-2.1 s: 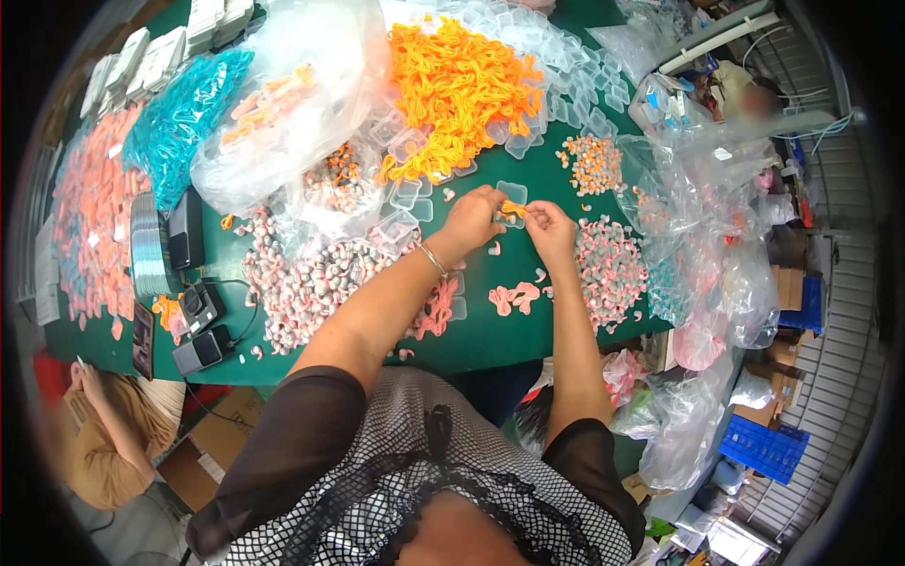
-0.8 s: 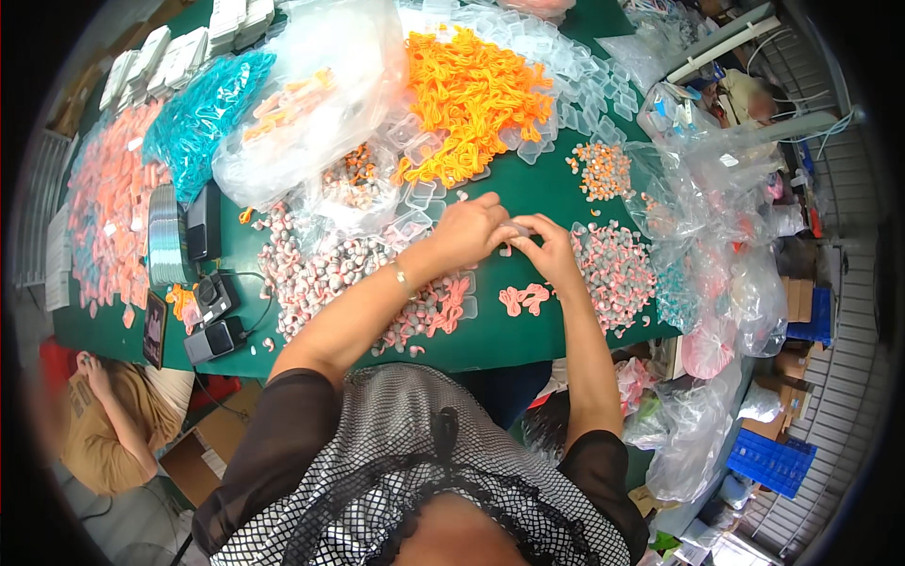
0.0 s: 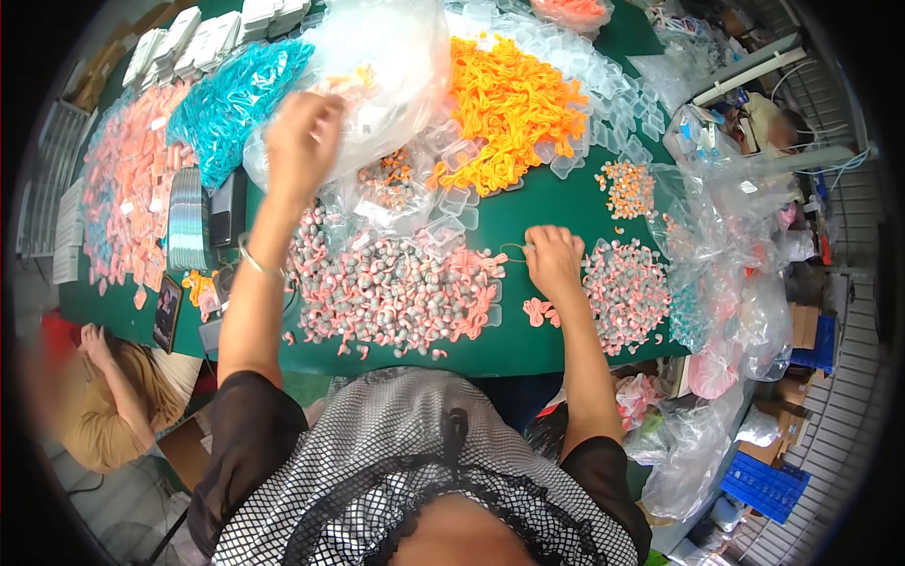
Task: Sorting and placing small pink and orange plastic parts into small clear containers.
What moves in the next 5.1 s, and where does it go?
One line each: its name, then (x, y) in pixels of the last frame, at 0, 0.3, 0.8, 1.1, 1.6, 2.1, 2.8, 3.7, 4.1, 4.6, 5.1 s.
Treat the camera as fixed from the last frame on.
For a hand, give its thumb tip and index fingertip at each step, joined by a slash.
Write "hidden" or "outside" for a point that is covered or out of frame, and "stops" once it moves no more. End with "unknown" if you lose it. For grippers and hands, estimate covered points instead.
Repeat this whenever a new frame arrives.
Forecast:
small clear plastic case: hidden (454, 205) (498, 226) (542, 225) (543, 221) (543, 221) (547, 222) (546, 223) (544, 222) (544, 223) (543, 231)
orange cord bundle: hidden hidden hidden hidden hidden hidden hidden (575, 209) (548, 237) (541, 233) (539, 234)
left hand: (341, 116)/(343, 106) (430, 226)/(429, 220) (392, 167)/(397, 157) (398, 163)/(398, 154) (456, 199)/(459, 196) (533, 234)/(534, 230) (531, 241)/(535, 215) (531, 245)/(533, 217) (531, 245)/(531, 217) (530, 247)/(533, 219) (530, 244)/(537, 213)
right hand: (526, 246)/(527, 238) (467, 210)/(460, 201) (513, 250)/(515, 240) (546, 246)/(545, 238) (597, 195)/(600, 189) (575, 216)/(573, 212) (565, 171)/(568, 166) (577, 219)/(581, 207) (561, 242)/(561, 231) (555, 237)/(551, 226) (552, 241)/(557, 225)

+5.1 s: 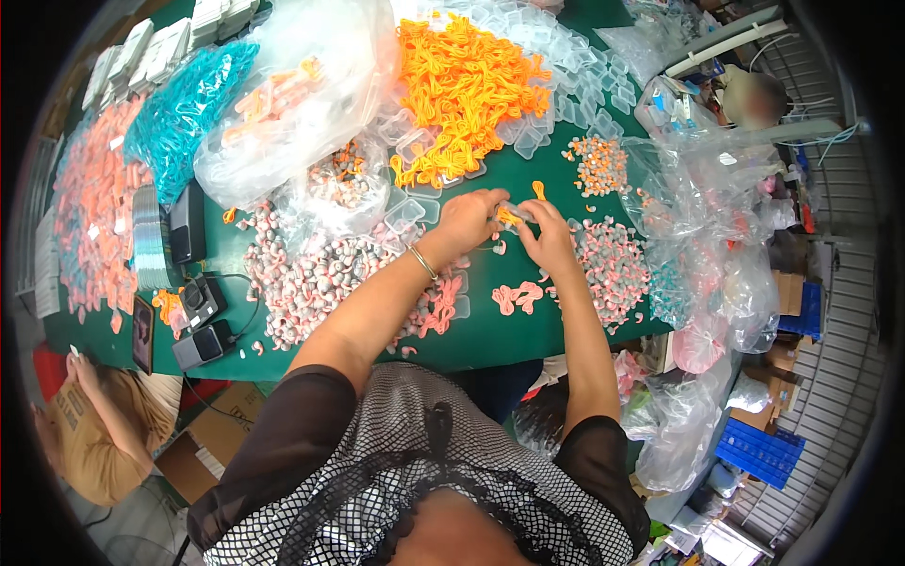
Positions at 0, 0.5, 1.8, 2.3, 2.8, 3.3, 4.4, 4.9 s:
small clear plastic case: (511, 215) (510, 210) (467, 178) (266, 101) hidden hidden hidden hidden
orange cord bundle: (508, 218) (510, 211) (468, 179) hidden hidden hidden hidden hidden
small clear plastic case: hidden hidden hidden (537, 162) (503, 195) stops
left hand: (498, 229)/(504, 197) (499, 218)/(506, 193) (456, 189)/(451, 174) (272, 100)/(264, 90) (354, 170)/(356, 162) (346, 174)/(347, 166) (492, 210)/(490, 204) (492, 224)/(492, 194)
right hand: (521, 225)/(525, 208) (515, 225)/(518, 198) (505, 182)/(507, 161) (539, 180)/(544, 174) (515, 221)/(510, 207) (575, 181)/(574, 172) (512, 213)/(514, 208) (530, 210)/(531, 197)

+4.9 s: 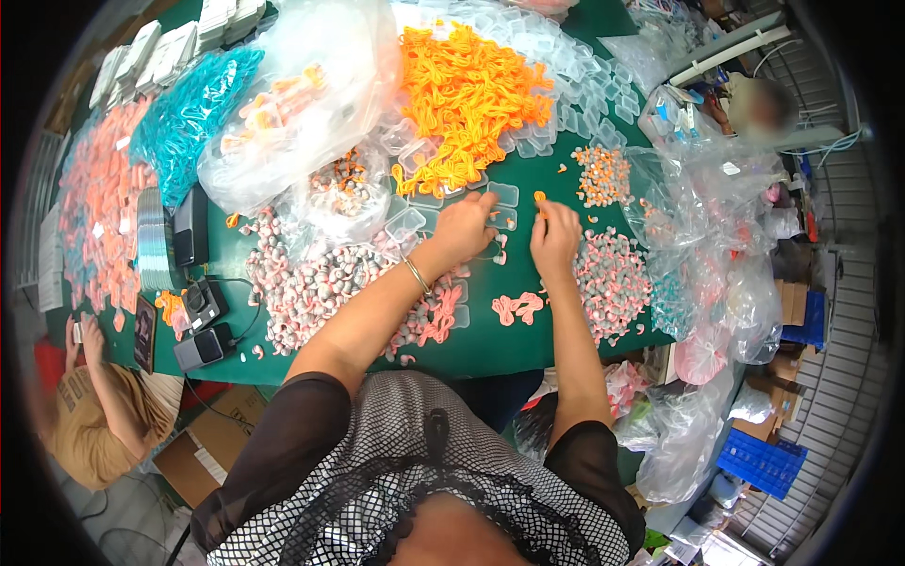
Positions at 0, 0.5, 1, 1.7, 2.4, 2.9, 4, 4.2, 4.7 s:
orange cord bundle: (540, 202) (518, 201) (499, 209) hidden hidden hidden hidden hidden hidden
small clear plastic case: (502, 205) (502, 200) (504, 198) (514, 215) (270, 109) hidden hidden hidden hidden
small clear plastic case: hidden hidden hidden hidden (522, 143) (542, 182) (536, 204) stops
orange cord bundle: hidden hidden hidden hidden hidden hidden (510, 241) (510, 241) (545, 226)
left hand: (492, 233)/(493, 204) (490, 228)/(493, 200) (491, 225)/(495, 198) (506, 218)/(500, 204) (275, 103)/(262, 95) (413, 202)/(419, 189) (487, 223)/(492, 215) (462, 229)/(466, 216) (352, 179)/(355, 168)
right hand: (530, 219)/(532, 207) (521, 210)/(524, 199) (513, 215)/(510, 203) (515, 220)/(516, 205) (515, 150)/(520, 147) (558, 187)/(559, 183) (538, 230)/(537, 220) (539, 234)/(541, 225) (546, 234)/(545, 227)

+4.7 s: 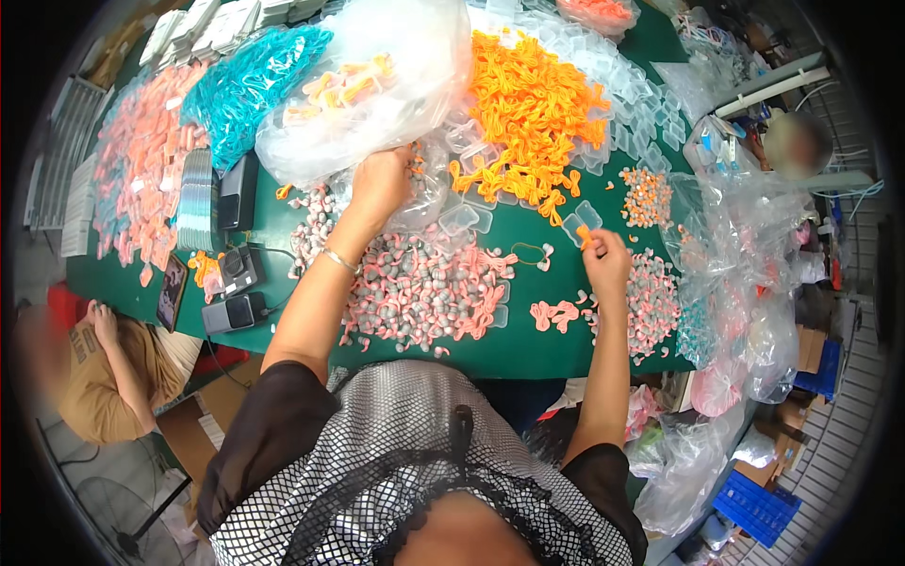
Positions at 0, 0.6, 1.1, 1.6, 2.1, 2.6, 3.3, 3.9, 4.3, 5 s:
orange cord bundle: (587, 238) (574, 222) (576, 222) (572, 221) (572, 221) (576, 225) (571, 225) (575, 228) (574, 230) hidden
left hand: (405, 169)/(409, 159) (406, 182)/(402, 163) (402, 166)/(403, 161) (396, 176)/(395, 157) (422, 177)/(423, 174) (560, 224)/(564, 219) (562, 226)/(563, 224) (557, 231)/(567, 212) (557, 234)/(569, 210) (565, 240)/(563, 232)
right hand: (586, 247)/(586, 239) (576, 231)/(579, 225) (580, 230)/(583, 225) (593, 205)/(595, 196) (605, 194)/(607, 190) (584, 234)/(586, 226) (571, 231)/(574, 227) (593, 214)/(599, 206) (590, 221)/(596, 214) (570, 249)/(572, 233)

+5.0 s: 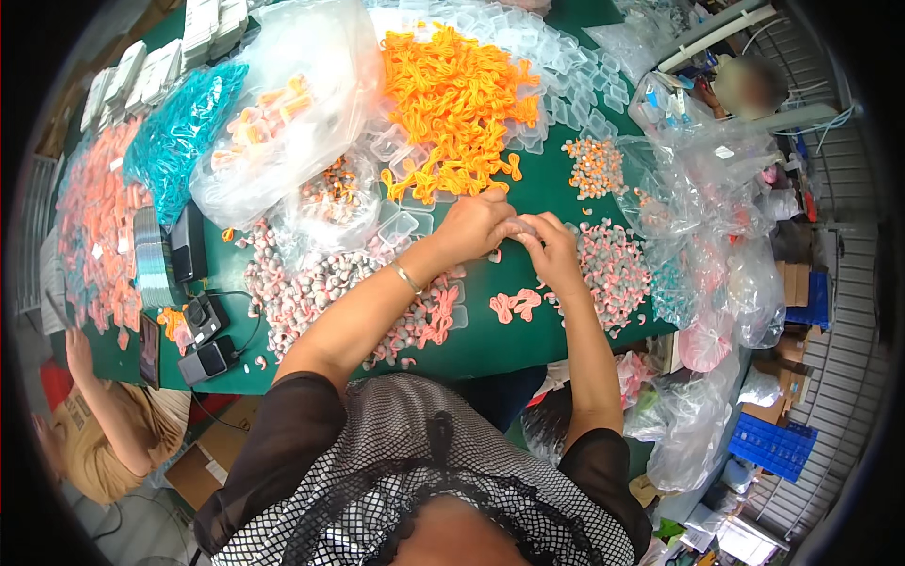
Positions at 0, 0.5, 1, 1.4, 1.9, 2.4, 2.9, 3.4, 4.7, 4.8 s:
small clear plastic case: (519, 226) (241, 113) hidden hidden hidden hidden hidden hidden hidden hidden
small clear plastic case: hidden hidden (542, 127) (564, 155) (523, 215) stops
left hand: (514, 228)/(511, 220) (244, 106)/(235, 100) (260, 134)/(255, 119) (413, 212)/(418, 203) (378, 186)/(379, 178) (350, 188)/(347, 189) (345, 180)/(342, 173) (414, 210)/(420, 200) (508, 238)/(513, 212) (508, 239)/(515, 213)
right hand: (522, 236)/(521, 219) (522, 174)/(527, 159) (534, 141)/(550, 131) (584, 168)/(583, 167) (535, 200)/(536, 193) (543, 201)/(541, 197) (580, 186)/(581, 182) (570, 192)/(569, 186) (524, 180)/(528, 177) (517, 169)/(524, 166)

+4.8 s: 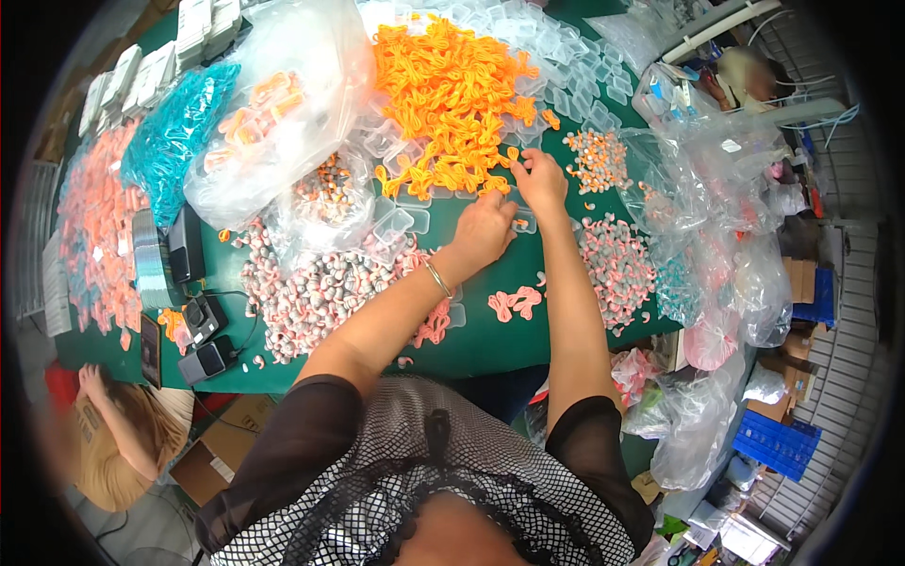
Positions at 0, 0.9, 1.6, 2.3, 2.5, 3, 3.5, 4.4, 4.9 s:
small clear plastic case: (522, 215) (522, 206) (528, 218) (499, 197) (273, 95) (258, 116) hidden hidden hidden
orange cord bundle: (513, 157) (518, 216) (523, 218) (494, 199) (275, 103) hidden hidden hidden hidden
small clear plastic case: hidden hidden hidden hidden (408, 219) (408, 219) (432, 224) (523, 204) (524, 204)
left hand: (509, 234)/(515, 208) (509, 233)/(516, 203) (512, 234)/(520, 199) (486, 202)/(484, 194) (275, 96)/(266, 88) (261, 122)/(252, 102) (379, 194)/(386, 182) (431, 193)/(430, 188) (439, 187)/(444, 174)
right hand: (518, 162)/(525, 159) (529, 213)/(526, 208) (535, 222)/(537, 204) (518, 206)/(509, 201) (471, 221)/(470, 207) (421, 230)/(412, 216) (457, 241)/(456, 231) (539, 230)/(539, 219) (549, 216)/(547, 209)

